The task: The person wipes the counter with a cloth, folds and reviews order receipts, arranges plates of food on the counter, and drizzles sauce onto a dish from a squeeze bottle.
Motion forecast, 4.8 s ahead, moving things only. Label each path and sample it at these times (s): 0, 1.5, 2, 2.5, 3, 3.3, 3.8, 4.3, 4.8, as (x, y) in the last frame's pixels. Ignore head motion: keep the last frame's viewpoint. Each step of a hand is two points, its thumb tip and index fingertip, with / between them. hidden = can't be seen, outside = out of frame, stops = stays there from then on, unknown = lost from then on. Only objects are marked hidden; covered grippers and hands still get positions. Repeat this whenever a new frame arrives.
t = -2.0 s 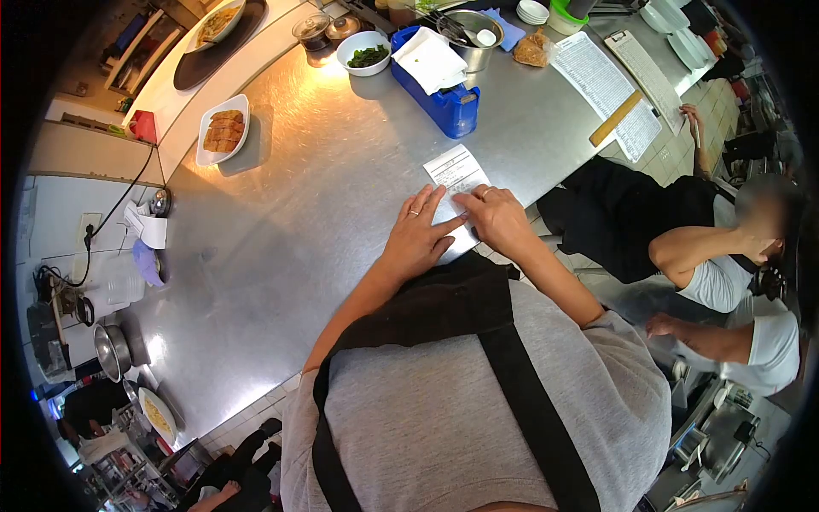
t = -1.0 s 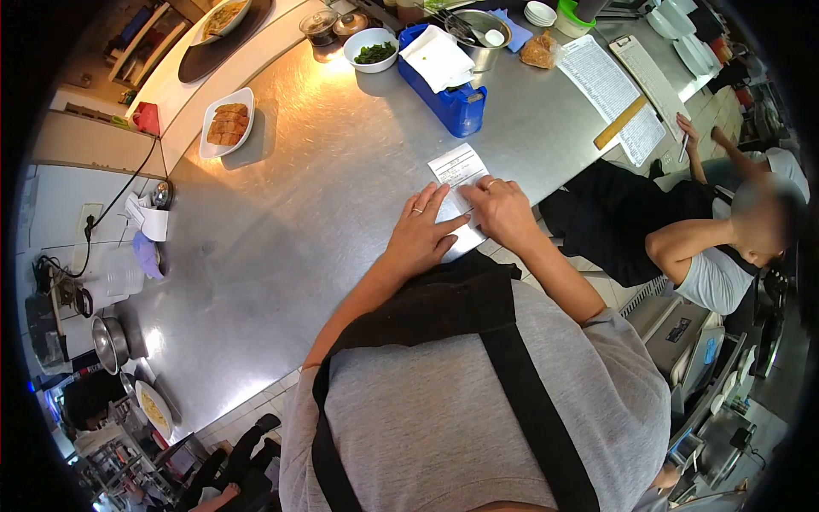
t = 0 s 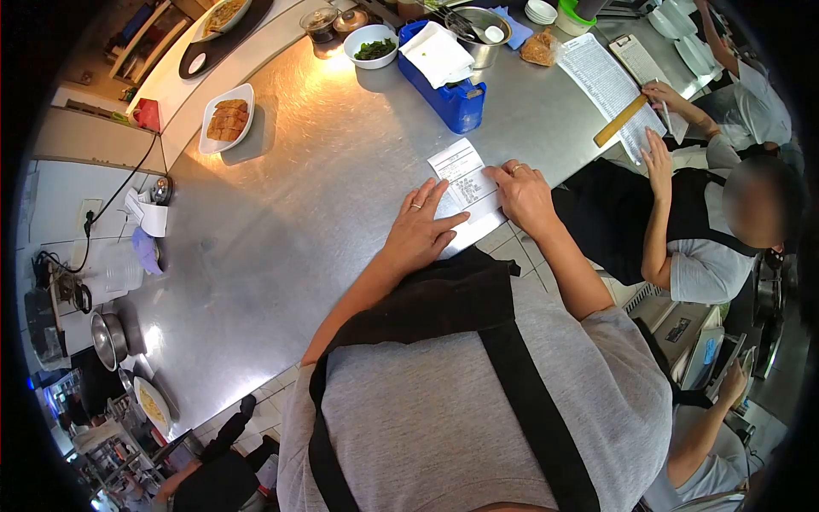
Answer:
white dish of fried cutlet: (227, 119) (227, 119) (227, 119) (227, 119) (227, 119) (227, 119) (225, 86) (218, 41) (218, 41)
right hand: (505, 184)/(492, 173) (507, 201)/(494, 189) (506, 199)/(494, 189) (502, 196)/(493, 188) (352, 193)/(339, 183) (247, 170)/(246, 173) (227, 128)/(235, 110) (243, 193)/(237, 192) (257, 195)/(243, 187)

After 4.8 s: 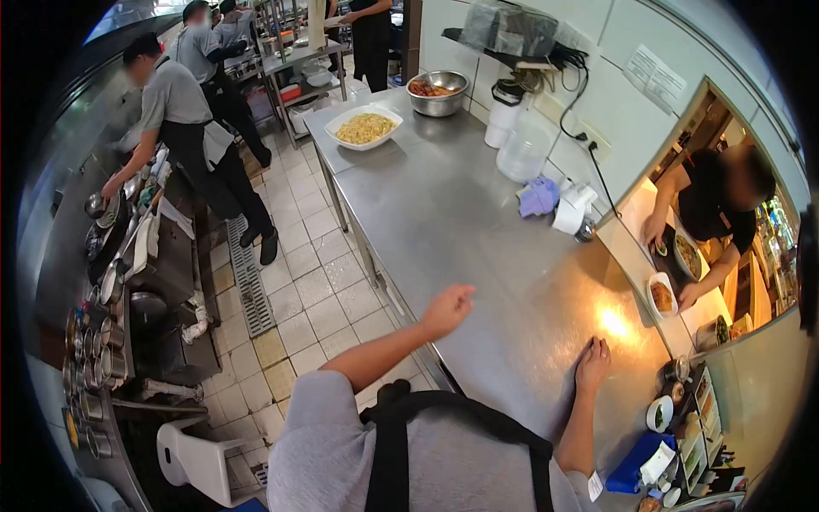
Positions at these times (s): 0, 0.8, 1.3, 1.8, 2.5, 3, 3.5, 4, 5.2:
white plate of fried rice: (363, 128) (366, 128) (412, 164) (489, 267) (514, 298) (508, 292) (495, 227) stops
left hand: (468, 302)/(469, 291) (363, 151)/(362, 149) (385, 187)/(392, 186) (443, 292)/(454, 295) (471, 293)/(460, 264) (464, 278)/(467, 276) (448, 225)/(448, 214) (449, 217)/(453, 204) (437, 370)/(442, 353)

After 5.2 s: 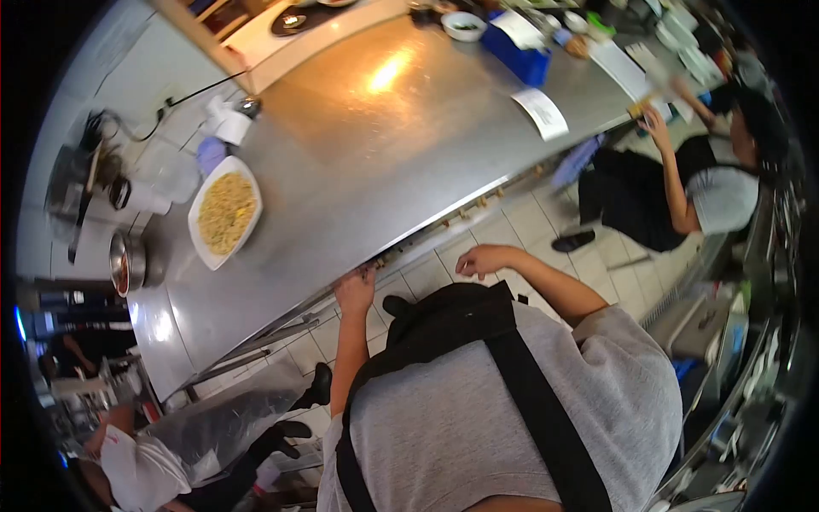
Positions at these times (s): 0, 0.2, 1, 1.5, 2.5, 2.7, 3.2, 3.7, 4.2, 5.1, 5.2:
white plate of fried rice: (227, 212) (227, 212) (227, 212) (227, 212) (227, 212) (227, 212) (223, 205) (218, 201) (216, 202) (201, 205) (201, 205)
wooden clothespin: hidden hidden (476, 227) (493, 232) (210, 163) (223, 159) (225, 149) stops
left hand: (371, 274)/(355, 267) (384, 283)/(368, 274) (385, 299)/(374, 293) (383, 297)/(369, 285) (249, 298)/(249, 289) (238, 290)/(237, 281) (216, 255)/(221, 246) (214, 250)/(203, 245) (215, 250)/(202, 247) (179, 301)/(176, 297) (179, 301)/(176, 296)
right hand: (463, 274)/(459, 273) (501, 254)/(493, 252) (493, 224)/(486, 221) (498, 241)/(499, 243) (205, 160)/(209, 154) (213, 150)/(215, 151) (274, 147)/(268, 137) (276, 146)/(271, 136) (277, 146)/(272, 137) (76, 116)/(71, 114) (75, 117)/(73, 114)

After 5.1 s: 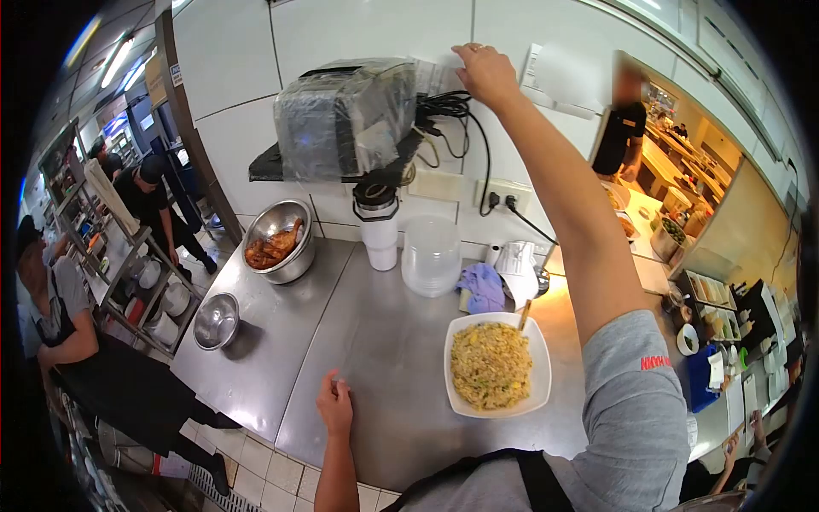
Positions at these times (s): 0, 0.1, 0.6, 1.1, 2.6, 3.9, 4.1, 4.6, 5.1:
stack of order receipts: (442, 76) (434, 77) (427, 81) (427, 84) (432, 82) (465, 418) (463, 430) (466, 434) (468, 426)
left hand: (338, 382)/(337, 373) (338, 382)/(337, 373) (339, 383)/(338, 375) (338, 383)/(339, 374) (340, 382)/(340, 374) (438, 455)/(422, 420) (438, 466)/(427, 430) (437, 469)/(432, 439) unknown
right hand: (464, 70)/(461, 58) (451, 66)/(450, 59) (424, 66)/(422, 62) (425, 74)/(428, 71) (448, 80)/(449, 75) (484, 420)/(479, 407) (483, 436)/(479, 423) (488, 442)/(482, 428) (489, 437)/(483, 421)

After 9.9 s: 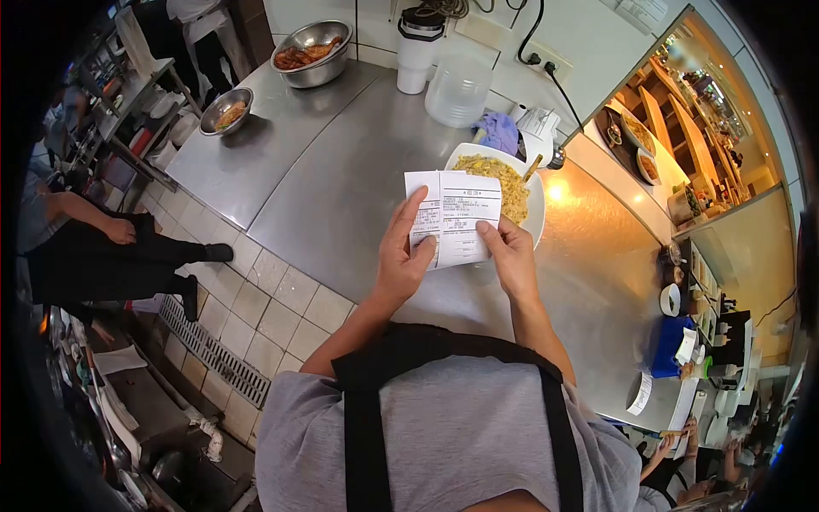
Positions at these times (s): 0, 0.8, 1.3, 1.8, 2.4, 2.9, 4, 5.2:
stack of order receipts: (453, 218) (451, 219) (453, 219) (446, 221) (442, 219) (434, 226) (453, 118) hidden
left hand: (427, 240)/(421, 191) (425, 240)/(409, 186) (423, 238)/(408, 185) (426, 236)/(413, 186) (408, 218)/(408, 185) (418, 224)/(404, 186) (360, 215)/(360, 193) (316, 214)/(311, 204)
right hand: (480, 226)/(472, 221) (476, 226)/(468, 222) (480, 225)/(472, 219) (471, 229)/(463, 221) (489, 213)/(482, 210) (459, 225)/(454, 222) (496, 127)/(485, 113) outside

